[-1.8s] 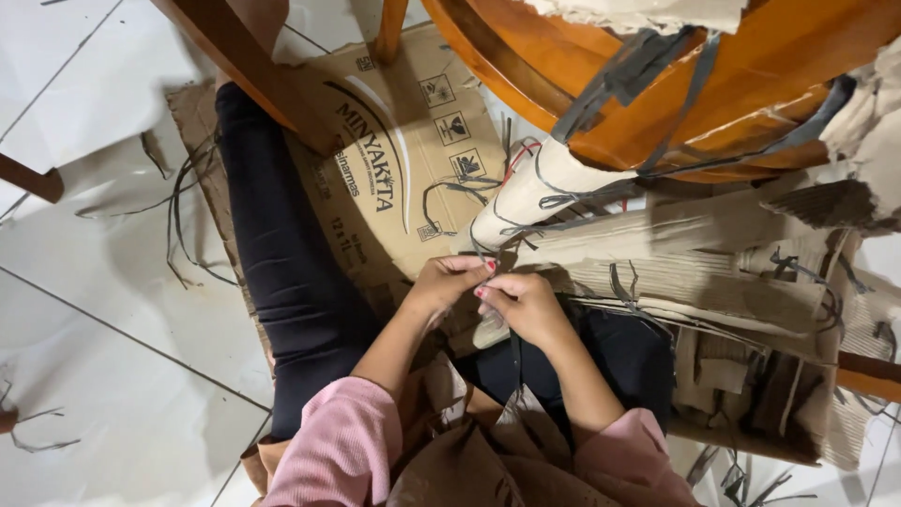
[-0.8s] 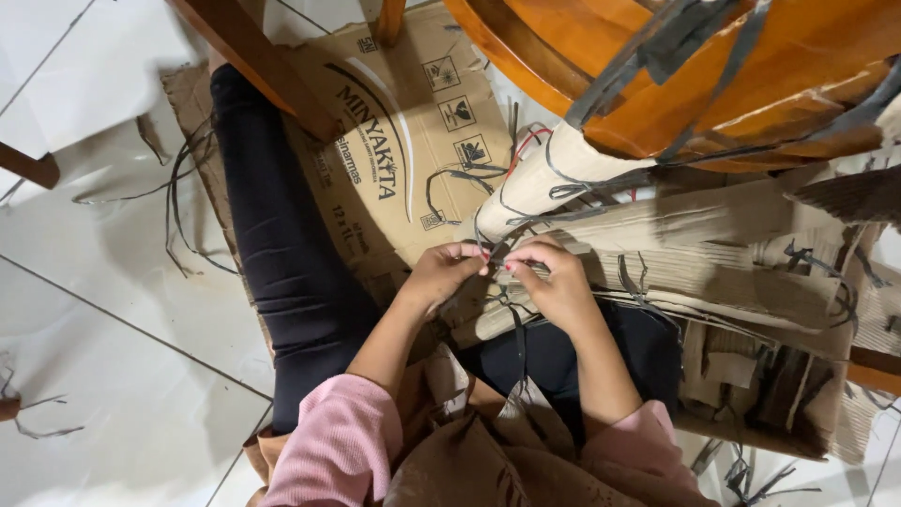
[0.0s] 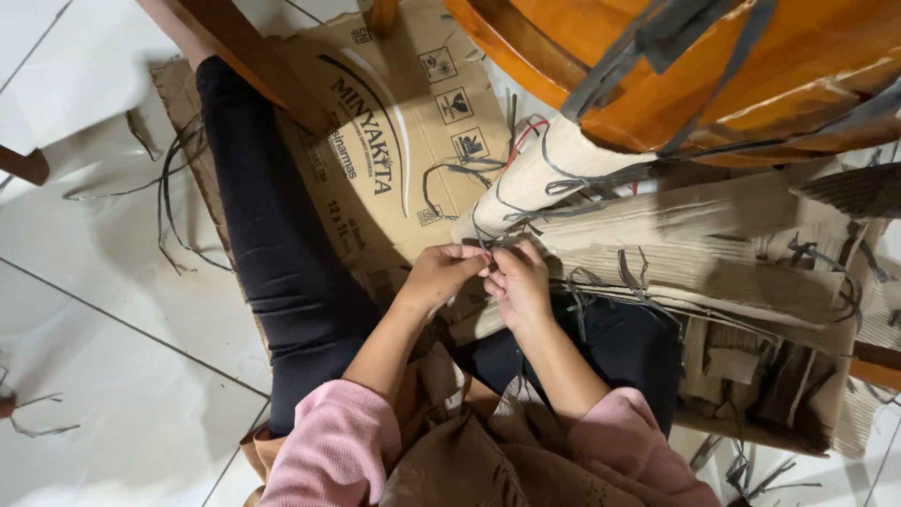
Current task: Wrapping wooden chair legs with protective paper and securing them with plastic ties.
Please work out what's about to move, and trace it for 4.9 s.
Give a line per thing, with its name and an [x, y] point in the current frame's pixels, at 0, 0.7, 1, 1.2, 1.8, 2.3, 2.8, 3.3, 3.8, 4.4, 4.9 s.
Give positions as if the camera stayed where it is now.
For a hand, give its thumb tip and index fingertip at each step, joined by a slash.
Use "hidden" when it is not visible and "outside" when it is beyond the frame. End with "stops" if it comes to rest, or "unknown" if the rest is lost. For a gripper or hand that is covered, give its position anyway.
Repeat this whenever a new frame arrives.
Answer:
black plastic tie: [490, 255] [495, 257] [491, 262] [499, 258] [492, 237] [491, 236] [511, 233] [508, 242] [502, 241] [498, 240] [496, 234]
left hand: [489, 259]/[488, 255] [487, 262]/[488, 256] [483, 263]/[485, 270] [475, 253]/[478, 271] [435, 208]/[450, 228] [448, 210]/[455, 235] [495, 229]/[490, 226] [502, 233]/[493, 227] [504, 238]/[495, 227] [497, 239]/[495, 236] [491, 244]/[491, 240]
right hand: [491, 249]/[502, 249] [506, 246]/[491, 246] [501, 264]/[496, 268] [523, 257]/[513, 266] [520, 266]/[520, 268] [513, 237]/[524, 250] [517, 239]/[529, 250] [513, 255]/[523, 272] [513, 238]/[506, 233] [500, 250]/[505, 240] [502, 239]/[505, 229]

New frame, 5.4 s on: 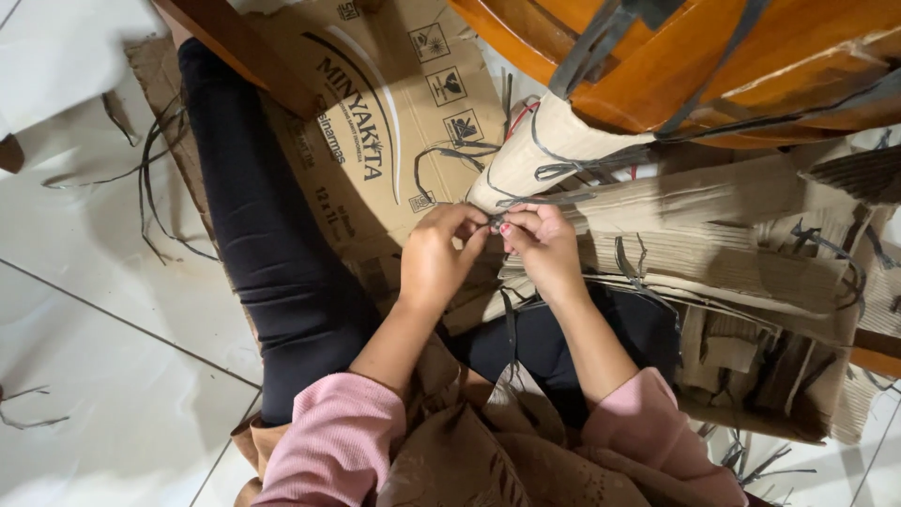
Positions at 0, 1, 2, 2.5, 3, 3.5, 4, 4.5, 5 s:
tied bundle of corrugated paper strips: [672, 249] [672, 249] [668, 242] [672, 239] [687, 233] stops
left hand: [485, 235]/[485, 222] [441, 231]/[435, 227] [437, 336]/[437, 333] [471, 308]/[464, 295] [441, 279]/[434, 272] [455, 195]/[460, 138] [449, 218]/[437, 215] [486, 243]/[478, 241] [479, 232]/[476, 230]
right hand: [504, 227]/[512, 210] [514, 241]/[522, 229] [501, 282]/[494, 282] [511, 243]/[509, 246] [575, 223]/[564, 216] [534, 178]/[531, 166] [518, 204]/[520, 182] [529, 257]/[523, 251] [525, 275]/[522, 275]

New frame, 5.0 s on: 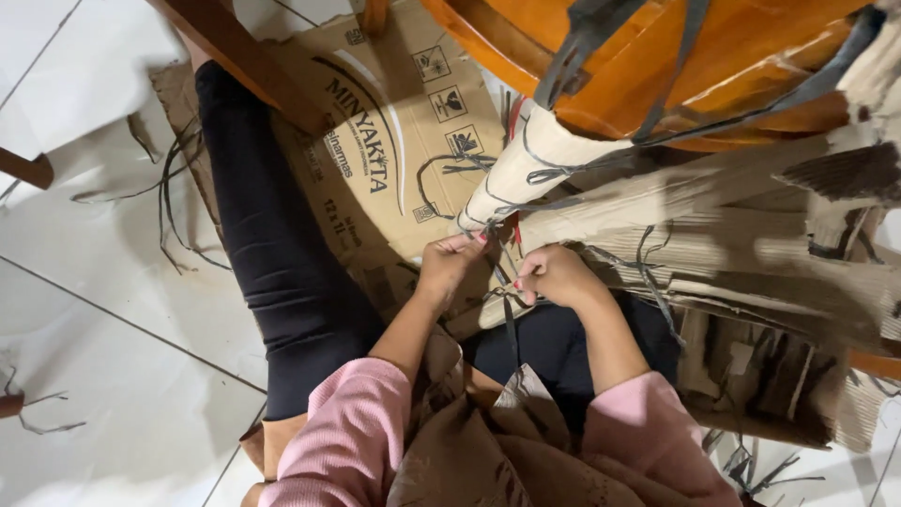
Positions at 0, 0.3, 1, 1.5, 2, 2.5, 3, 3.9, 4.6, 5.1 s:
black plastic tie: [493, 242] [489, 247] [489, 248] [481, 245] [482, 245] [481, 241] [476, 243] [475, 249] [479, 240] [487, 244]
left hand: [480, 241]/[477, 239] [480, 245]/[480, 246] [489, 262]/[484, 245] [471, 247]/[466, 246] [477, 255]/[468, 252] [474, 258]/[469, 253] [459, 251]/[463, 247] [464, 271]/[465, 266] [433, 235]/[440, 244] [479, 248]/[481, 269]
right hand: [525, 283]/[522, 283] [517, 285]/[513, 277] [499, 257]/[502, 242] [490, 257]/[493, 250] [487, 249]/[492, 240] [485, 254]/[485, 242] [479, 254]/[483, 245] [481, 260]/[484, 250] [503, 241]/[508, 248] [506, 238]/[510, 247]

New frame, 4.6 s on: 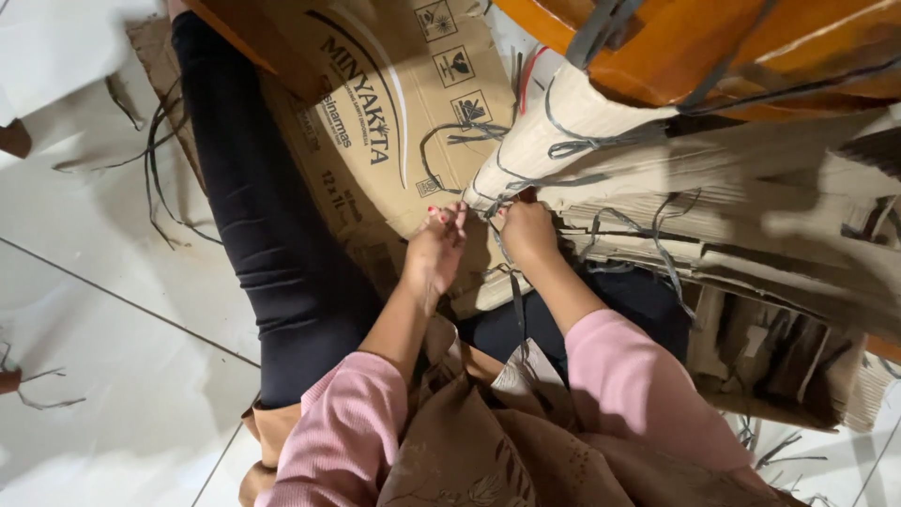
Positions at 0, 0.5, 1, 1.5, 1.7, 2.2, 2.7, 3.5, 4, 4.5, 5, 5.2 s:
left hand: [436, 208]/[444, 219] [484, 223]/[486, 246] [480, 227]/[476, 223] [484, 224]/[480, 220] [483, 227]/[478, 222] [475, 229]/[473, 220] [473, 231]/[471, 227] [473, 233]/[472, 228] [475, 229]/[480, 224] [468, 229]/[466, 225] stops
right hand: [508, 215]/[513, 223] [511, 212]/[515, 222] [509, 221]/[510, 221] [492, 248]/[487, 245] [479, 253]/[477, 258] [479, 229]/[479, 226] [487, 228]/[495, 219] [481, 229]/[483, 221] [485, 228]/[487, 220] [485, 230]/[487, 226] [513, 213]/[507, 210] [512, 211]/[509, 204]

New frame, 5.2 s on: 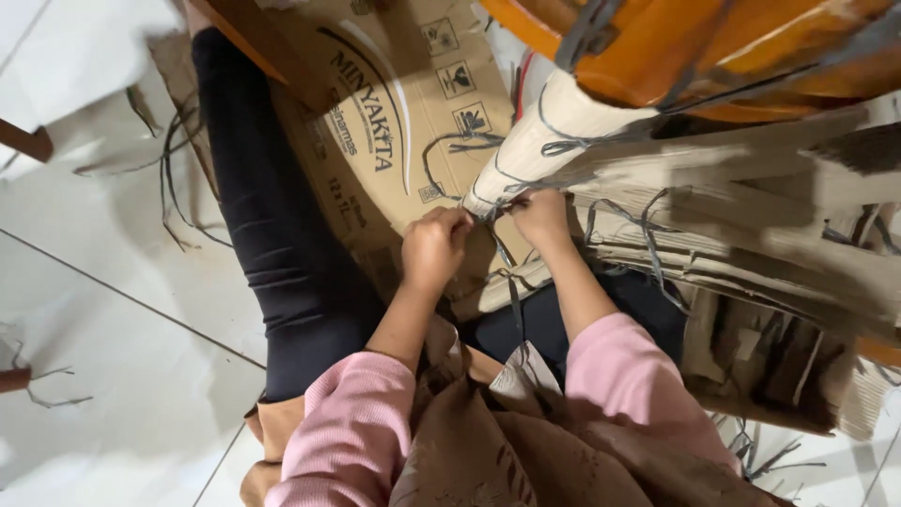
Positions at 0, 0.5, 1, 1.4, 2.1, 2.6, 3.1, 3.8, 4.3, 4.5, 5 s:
wooden chair partly wrapped in paper: [690, 59] [690, 59] outside outside outside outside outside outside outside outside outside
black plastic tie: [490, 213] [549, 206] stops
left hand: [467, 231]/[466, 226] [506, 206]/[511, 179] [516, 192]/[513, 139] [581, 209]/[566, 150] [552, 210]/[542, 149] [491, 180]/[479, 100] [691, 296]/[747, 264] [675, 211]/[699, 135] [642, 125]/outside [616, 121]/outside [608, 122]/outside
right hand: [515, 210]/[512, 204] [701, 148]/[720, 98] [787, 119]/[823, 83] [730, 144]/[784, 103] [726, 154]/[787, 100] [605, 156]/[653, 109] [755, 170]/[774, 144] [664, 147]/[697, 124] [588, 162]/[622, 148] [589, 150]/[627, 129] [608, 165]/[631, 148]

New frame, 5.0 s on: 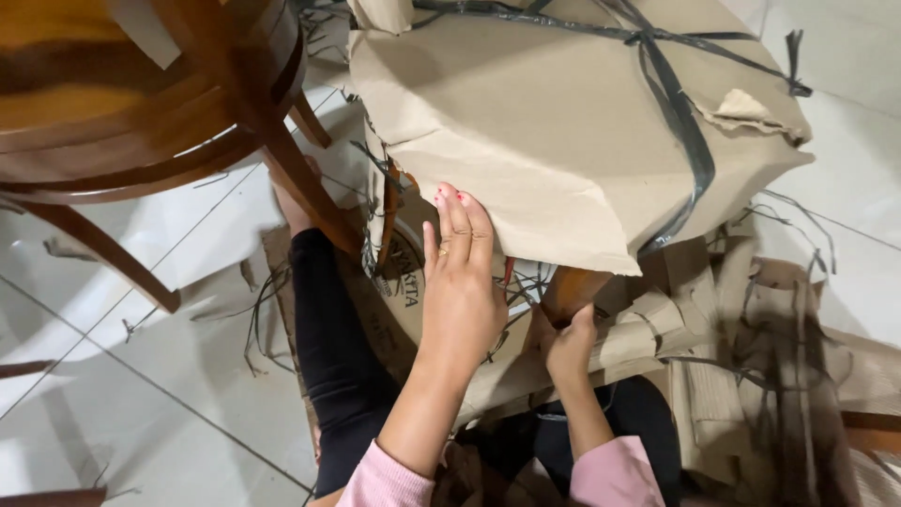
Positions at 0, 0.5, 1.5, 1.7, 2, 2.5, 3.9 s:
wooden chair partly wrapped in paper: [556, 127] [558, 119] [523, 141] [524, 145] [499, 144] [522, 153] [522, 153]
folded corrugated paper sleeve: hidden hidden hidden hidden hidden [563, 330] [510, 309]
left hand: [480, 279]/[470, 195] [473, 268]/[463, 183] [451, 371]/[415, 321] [471, 432]/[435, 365] [480, 412]/[475, 370] [473, 395]/[465, 361] [475, 391]/[451, 355]
right hand: [539, 301]/[561, 289] [526, 286]/[554, 276] [484, 352]/[509, 360] [473, 341]/[503, 348] [454, 335]/[477, 310] [484, 348]/[493, 330] [482, 314]/[515, 277]

